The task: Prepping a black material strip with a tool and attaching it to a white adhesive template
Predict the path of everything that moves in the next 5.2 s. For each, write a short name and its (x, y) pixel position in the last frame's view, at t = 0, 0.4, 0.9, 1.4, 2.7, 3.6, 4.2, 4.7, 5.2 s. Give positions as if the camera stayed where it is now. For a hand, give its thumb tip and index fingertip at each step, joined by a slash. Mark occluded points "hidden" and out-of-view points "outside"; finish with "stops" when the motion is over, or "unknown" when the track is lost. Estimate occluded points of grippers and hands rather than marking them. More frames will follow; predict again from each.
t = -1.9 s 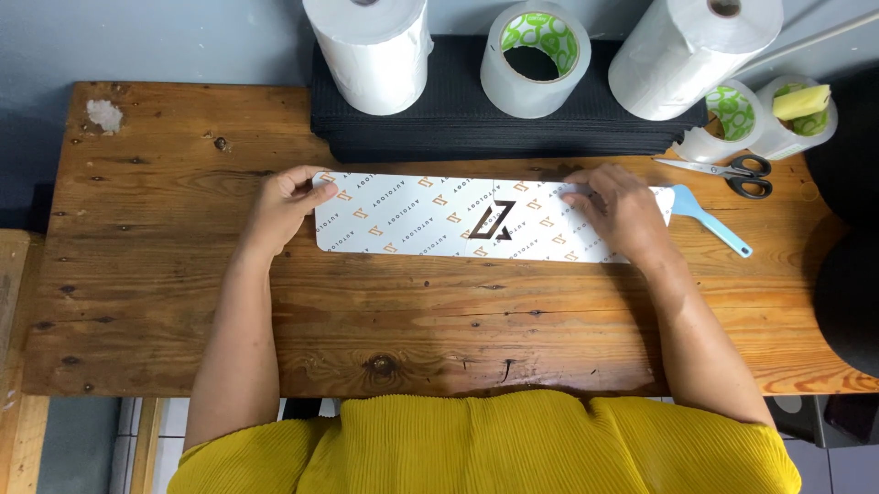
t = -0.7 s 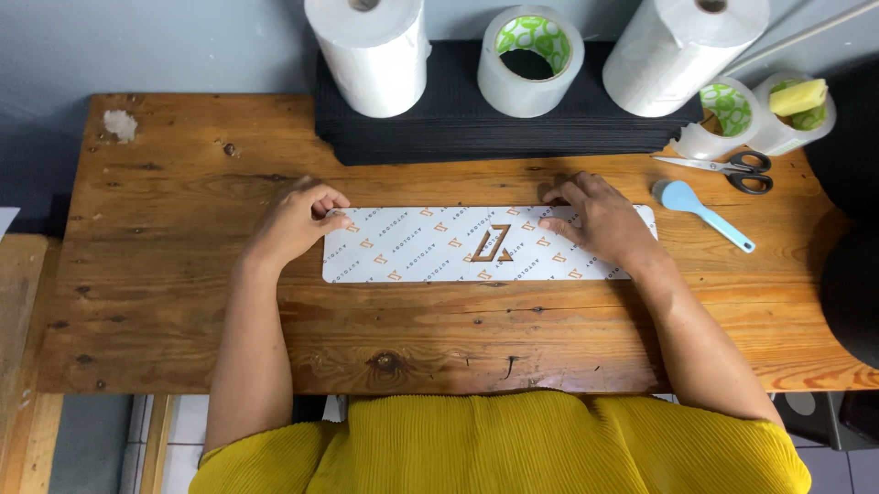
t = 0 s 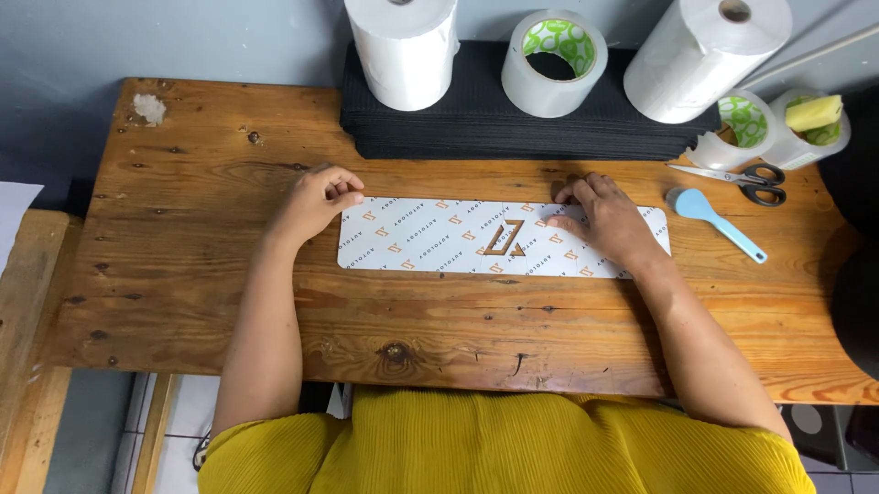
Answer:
right hand: (551, 219)/(559, 201) (548, 217)/(558, 202) (548, 217)/(558, 201) (548, 217)/(558, 201) (550, 216)/(560, 200) (549, 216)/(560, 201) (548, 212)/(561, 201) (548, 211)/(561, 200) (589, 224)/(597, 203)

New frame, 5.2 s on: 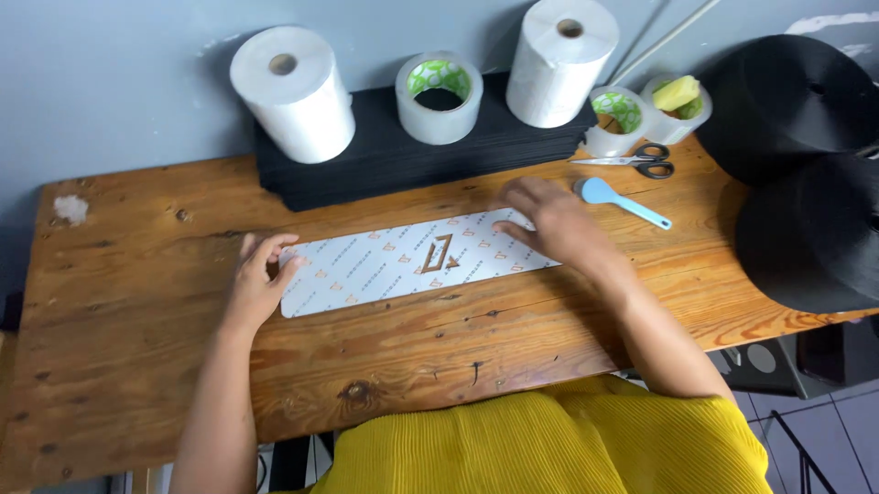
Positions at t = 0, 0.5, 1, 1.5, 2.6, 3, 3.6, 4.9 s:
large roll of black strap material: (819, 233) (819, 233) (819, 233) (762, 237) (564, 253) (297, 301) (116, 268) (161, 241)
left hand: (297, 258)/(290, 236) (300, 259)/(299, 238) (309, 242)/(300, 220) (662, 305)/(665, 242) (522, 331)/(460, 241) (275, 379)/(195, 326) (51, 318)/(16, 276) (257, 262)/(238, 233)
right hand: (500, 224)/(502, 205) (774, 237)/(846, 211) (754, 231)/(839, 227) (878, 263)/(860, 239) (599, 317)/(659, 262) (372, 390)/(406, 280) (224, 343)/(214, 264) (281, 230)/(264, 212)

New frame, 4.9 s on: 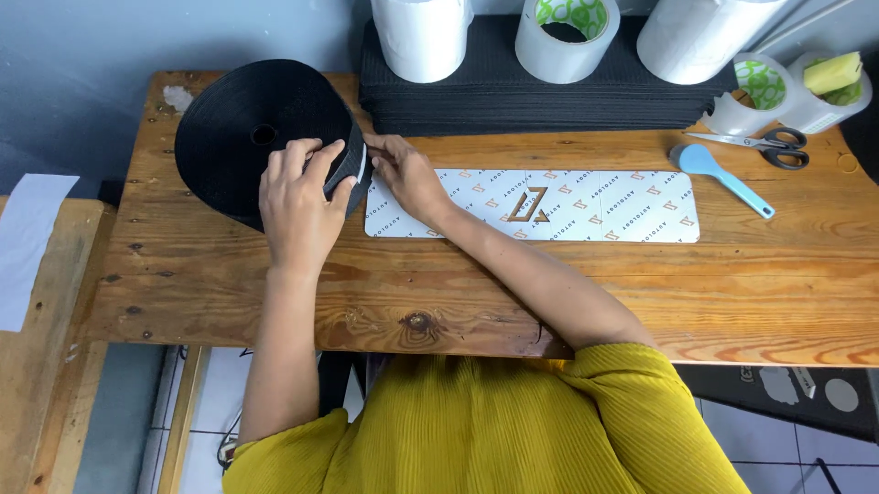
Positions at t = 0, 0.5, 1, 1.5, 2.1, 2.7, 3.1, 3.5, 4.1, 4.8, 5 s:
small white piece of tape: (363, 163) (362, 166) (361, 165) (367, 170) (368, 163) (364, 174) (369, 176) (360, 176) (361, 175) (366, 185) (383, 141)
left hand: (349, 183)/(340, 149) (349, 184)/(341, 149) (348, 184)/(339, 150) (349, 184)/(346, 148) (349, 181)/(350, 139) (358, 159)/(358, 108) (359, 157)/(359, 107) (360, 163)/(356, 152) (355, 156)/(352, 157) (340, 147)/(335, 151) (353, 176)/(340, 166)
right hand: (372, 158)/(358, 138) (366, 156)/(369, 148) (368, 153)/(368, 148) (380, 163)/(382, 162) (378, 174)/(377, 147) (371, 171)/(378, 173) (381, 170)/(388, 174) (366, 173)/(373, 171) (366, 175)/(379, 173) (378, 188)/(387, 186) (389, 146)/(392, 145)

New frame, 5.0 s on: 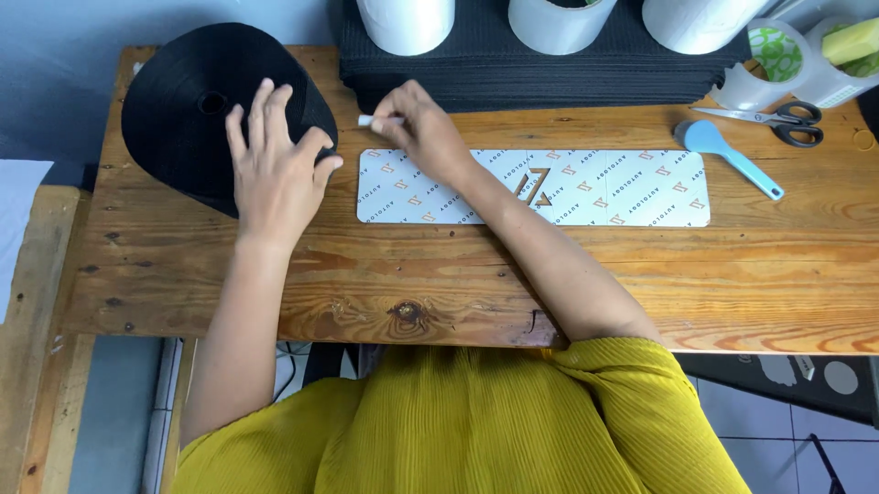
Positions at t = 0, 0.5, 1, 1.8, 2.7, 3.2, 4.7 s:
large roll of black strap material: (225, 117) (219, 124) (231, 112) (234, 109) (240, 112) (245, 107) (236, 124)
small white piece of tape: (367, 121) (353, 112) (438, 85) hidden hidden hidden hidden
left hand: (336, 160)/(320, 149) (311, 202)/(295, 196) (338, 164)/(317, 153) (327, 129)/(310, 122) (327, 136)/(319, 140) (366, 145)/(356, 151) (319, 110)/(301, 64)
right hand: (374, 126)/(376, 125) (359, 118)/(366, 114) (450, 80)/(443, 81) outside/(877, 80) (845, 54)/(842, 58) (721, 154)/(729, 147) (472, 240)/(483, 240)

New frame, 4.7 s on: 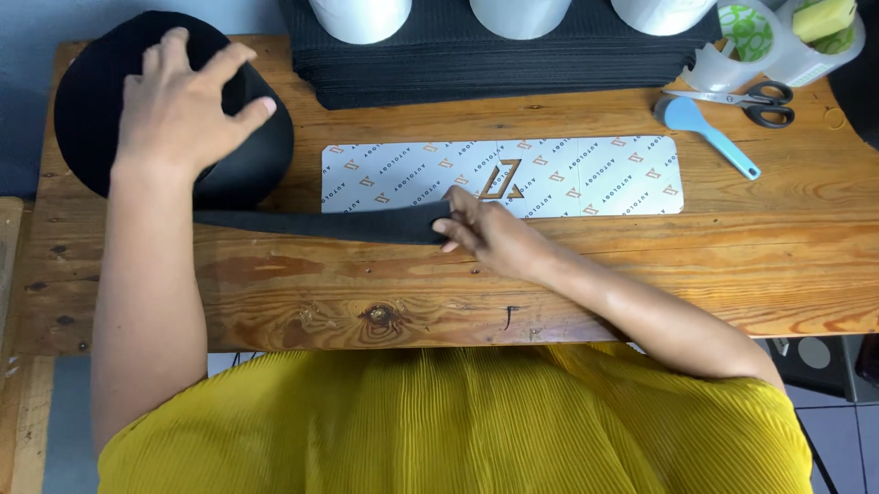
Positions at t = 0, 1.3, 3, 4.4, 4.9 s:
large roll of black strap material: (174, 121) (172, 114) (106, 261) (142, 181) (122, 173)
left hand: (270, 103)/(247, 52) (156, 104)/(99, 27) (76, 262)/outside (204, 257)/(170, 228) (96, 284)/(83, 220)
right hand: (442, 235)/(453, 234) (509, 197)/(529, 198) (488, 254)/(485, 257) (535, 198)/(584, 128) (599, 180)/(598, 168)

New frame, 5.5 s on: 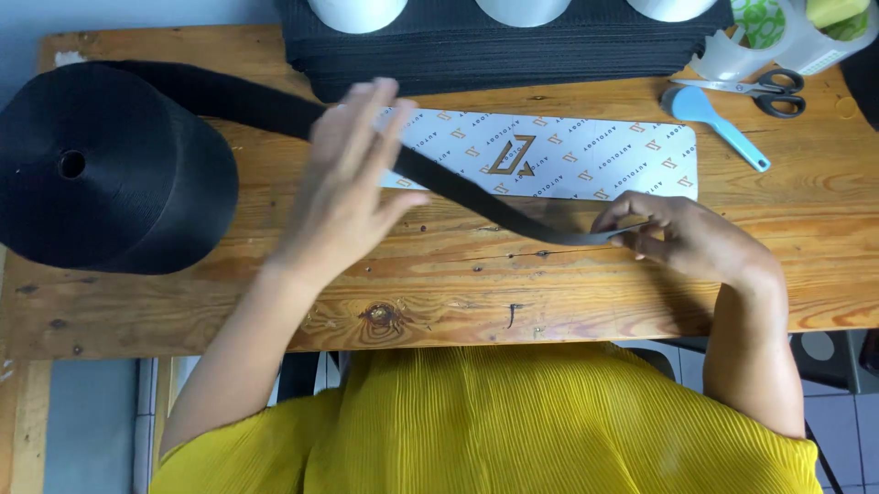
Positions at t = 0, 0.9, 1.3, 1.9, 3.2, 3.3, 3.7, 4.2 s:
white printed template card: (514, 155) (497, 135) (484, 134) (476, 101) (455, 101) (453, 100) (451, 98) (451, 86)
large roll of black strap material: (107, 172) (104, 168) (109, 166) (115, 162) (130, 166) stops
left hand: (428, 202)/(406, 103) (414, 161)/(415, 136) (440, 141)/(417, 131) (440, 122)/(418, 112) (417, 122)/(393, 116) (420, 125)/(393, 118) (422, 123)/(389, 112) (402, 106)/(389, 93)
right hand: (635, 240)/(601, 232) (518, 158)/(534, 131) (524, 142)/(536, 142) (558, 161)/(579, 127) (621, 116)/(636, 110) (623, 114)/(643, 103) (623, 112)/(646, 107) (631, 107)/(641, 94)

